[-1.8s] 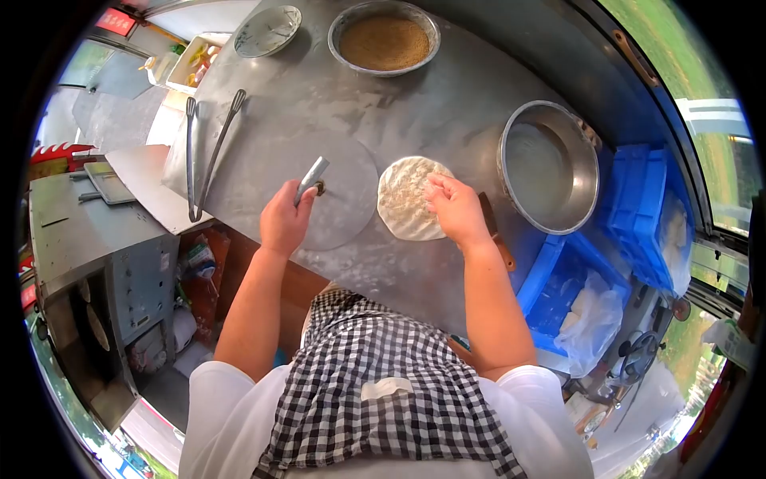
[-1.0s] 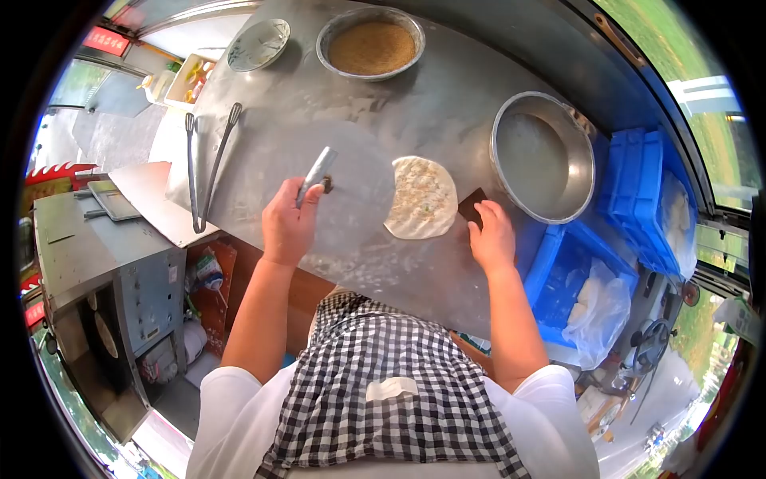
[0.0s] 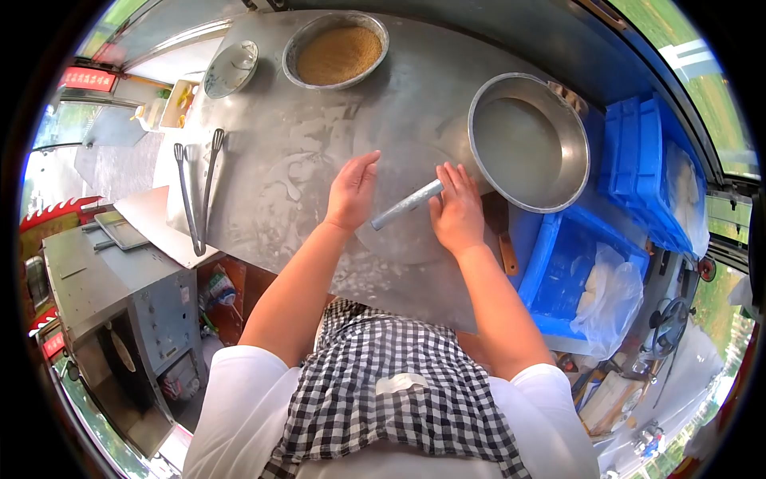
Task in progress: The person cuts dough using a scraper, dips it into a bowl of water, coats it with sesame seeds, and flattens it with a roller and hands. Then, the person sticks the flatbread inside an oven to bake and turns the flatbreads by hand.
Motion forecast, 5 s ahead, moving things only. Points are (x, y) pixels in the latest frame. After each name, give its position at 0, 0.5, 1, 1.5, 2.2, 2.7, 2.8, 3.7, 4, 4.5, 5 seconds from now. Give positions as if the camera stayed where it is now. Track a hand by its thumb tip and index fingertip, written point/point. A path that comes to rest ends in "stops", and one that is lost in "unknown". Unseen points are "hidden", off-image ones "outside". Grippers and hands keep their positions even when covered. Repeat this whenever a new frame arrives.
round metal dough press with handle: (412, 206) (410, 201) (411, 200) (411, 202) (413, 201) (410, 199) (410, 199) (417, 196) (406, 199) (389, 185) (270, 181)
right hand: (433, 198)/(442, 169) (416, 190)/(431, 157) (410, 187)/(424, 154) (417, 196)/(427, 164) (418, 192)/(426, 160) (412, 188)/(422, 158) (413, 187)/(422, 156) (429, 195)/(441, 163) (440, 219)/(457, 190) (465, 229)/(478, 207) (439, 200)/(454, 183)

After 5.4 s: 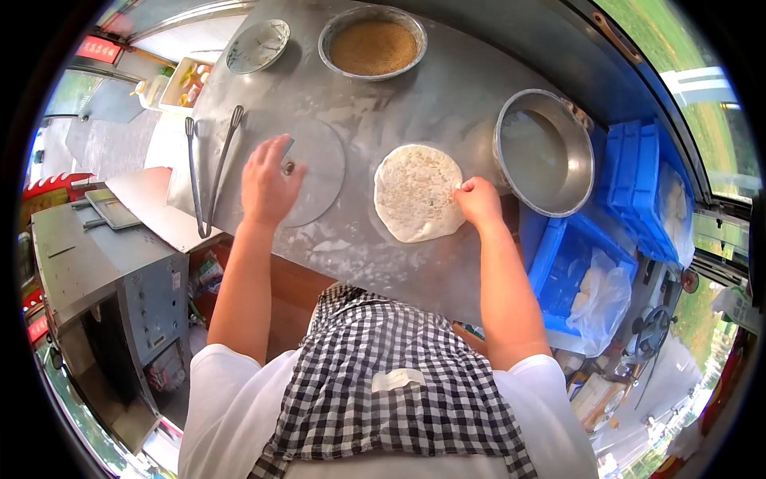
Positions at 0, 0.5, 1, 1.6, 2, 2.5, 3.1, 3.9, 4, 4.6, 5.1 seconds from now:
pale raw sesame flatbread: (419, 193) (416, 193) (369, 208) (284, 304) (194, 371) (137, 382) (111, 349) (110, 335) (110, 334) (107, 331) (100, 338)
left hand: (300, 164)/(288, 138) (395, 235)/(398, 206) (378, 204)/(382, 191) (281, 291)/(283, 277) (177, 375)/(174, 372) (132, 383)/(131, 380) (103, 344)/(100, 341) (100, 327)/(94, 326) (99, 327)/(94, 326) (111, 348)/(102, 349) (120, 353)/(108, 345)
right hand: (454, 194)/(464, 193) (454, 186)/(453, 190) (366, 254)/(377, 247) (294, 375)/(284, 351) (238, 404)/(231, 387) (170, 363)/(167, 350) (136, 335)/(136, 328) stops

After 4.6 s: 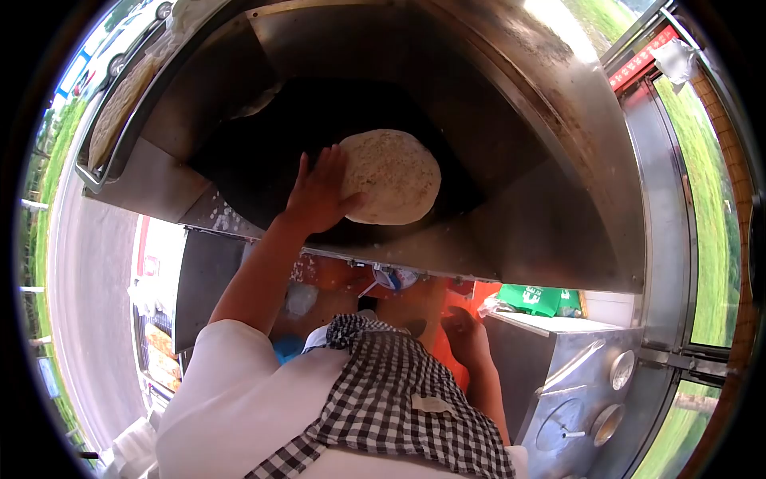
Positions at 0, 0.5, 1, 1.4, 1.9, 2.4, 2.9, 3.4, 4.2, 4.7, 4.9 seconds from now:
pale raw sesame flatbread: (387, 177) (390, 174) (397, 172) (403, 171) (408, 168) (408, 168) (427, 171) stops
left hand: (359, 194)/(340, 148) (383, 261)/(388, 213) (413, 257)/(419, 210) (401, 220)/(395, 174) (420, 247)/(428, 204) (397, 248)/(398, 205) (370, 280)/(364, 246) (383, 323)/(379, 292) (341, 345)/(335, 314) (378, 300)/(367, 261) (396, 262)/(388, 221)
right hand: (444, 321)/(451, 310) (440, 326)/(448, 316) (437, 327)/(443, 315) (437, 330)/(444, 320) (434, 328)/(442, 320) (444, 333)/(452, 323) (462, 338)/(470, 325) (478, 354)/(486, 343) (442, 400)/(454, 391) (459, 402)/(467, 394) (462, 403)/(471, 394)

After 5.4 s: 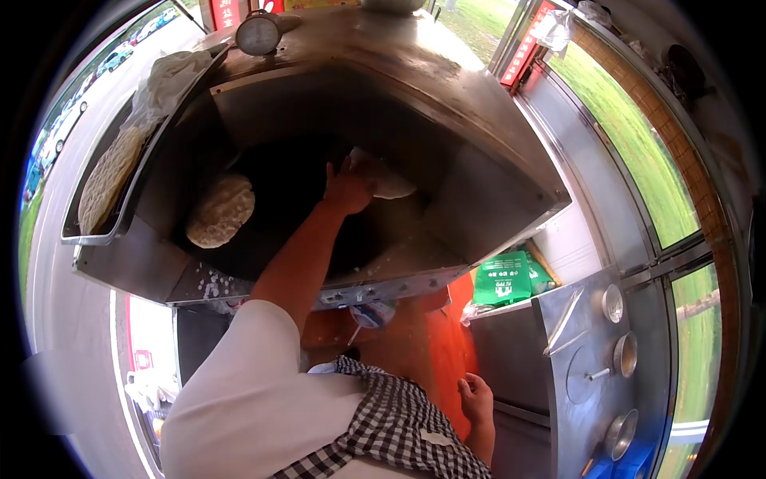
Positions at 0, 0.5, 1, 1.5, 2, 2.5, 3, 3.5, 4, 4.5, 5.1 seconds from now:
pale raw sesame flatbread: (382, 176) (386, 177) (383, 171) (367, 159) (367, 159) (367, 159) (367, 159) (367, 159) hidden hidden hidden
partly baked flatbread: (220, 211) (220, 211) (220, 211) (220, 211) (220, 211) (239, 224) (310, 211) (365, 197) (370, 193) (372, 190) (373, 170)
left hand: (375, 186)/(367, 162) (375, 168)/(367, 148) (370, 164)/(364, 142) (361, 169)/(353, 146) (298, 227)/(289, 204) (251, 221)/(231, 205) (329, 227)/(330, 207) (384, 211)/(382, 204) (383, 207)/(381, 191) (372, 218)/(375, 199) (296, 192)/(289, 177)
right hand: (462, 381)/(467, 377) (455, 387)/(462, 383) (452, 378)/(459, 375) (453, 378)/(460, 375) (450, 360)/(456, 355) (458, 368)/(463, 363) (458, 387)/(463, 383) (455, 387)/(461, 382) (452, 384)/(459, 378) stops

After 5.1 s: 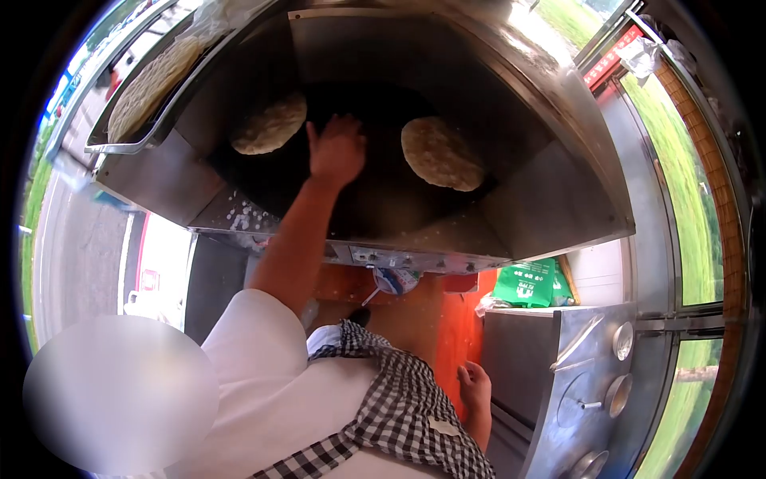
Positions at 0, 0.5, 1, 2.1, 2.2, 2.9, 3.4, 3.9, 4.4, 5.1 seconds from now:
partly baked flatbread: (269, 125) (267, 126) (270, 130) (266, 138) (266, 138) (266, 138) (266, 138) (266, 138) (282, 148) (290, 154)
left hand: (360, 139)/(355, 121) (313, 117)/(292, 102) (320, 127)/(304, 112) (286, 170)/(285, 158) (287, 176)/(287, 165) (288, 197)/(280, 198) (266, 193)/(260, 180) (241, 203)/(235, 189) (243, 210)/(237, 194) (246, 205)/(240, 188)
right hand: (460, 369)/(466, 364) (453, 363)/(460, 360) (448, 366)/(455, 364) (437, 324)/(443, 311) (441, 314)/(446, 301) (433, 280)/(433, 263) (381, 215)/(386, 196) (332, 148)/(344, 142) (330, 144)/(344, 146) (335, 126)/(345, 126)

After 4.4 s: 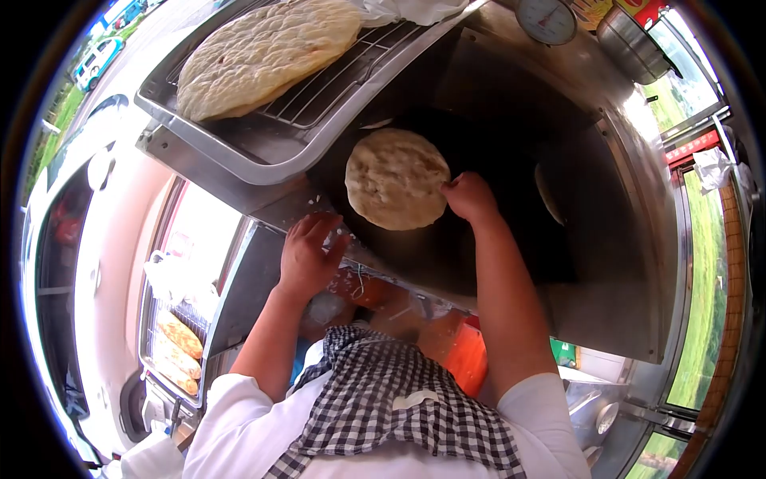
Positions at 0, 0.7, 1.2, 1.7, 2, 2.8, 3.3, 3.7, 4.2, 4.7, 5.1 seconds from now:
partly baked flatbread: (397, 178) (404, 187) (409, 192) (441, 204) (501, 229) (527, 215) (537, 211) (539, 216) (547, 214) stops
partly baked flatbread: (376, 123) (376, 123) (376, 123) (376, 123) (376, 123) (376, 123) (376, 123) (376, 123) (376, 123) (376, 123) (370, 154)
left hand: (341, 239)/(337, 219) (348, 237)/(344, 215) (345, 237)/(341, 216) (393, 243)/(393, 216) (456, 253)/(463, 224) (508, 235)/(508, 226) (443, 278)/(449, 261) (404, 291)/(411, 276) (376, 310)/(381, 299) (400, 255)/(397, 231) (408, 168)/(392, 145)
right hand: (442, 187)/(454, 192) (454, 170)/(461, 170) (463, 158)/(465, 161) (481, 196)/(485, 194) (537, 257)/(550, 250) (525, 247)/(539, 234) (531, 220)/(544, 210) (515, 237)/(534, 224) (493, 279)/(502, 259) (506, 318)/(512, 297) (519, 344)/(527, 326)

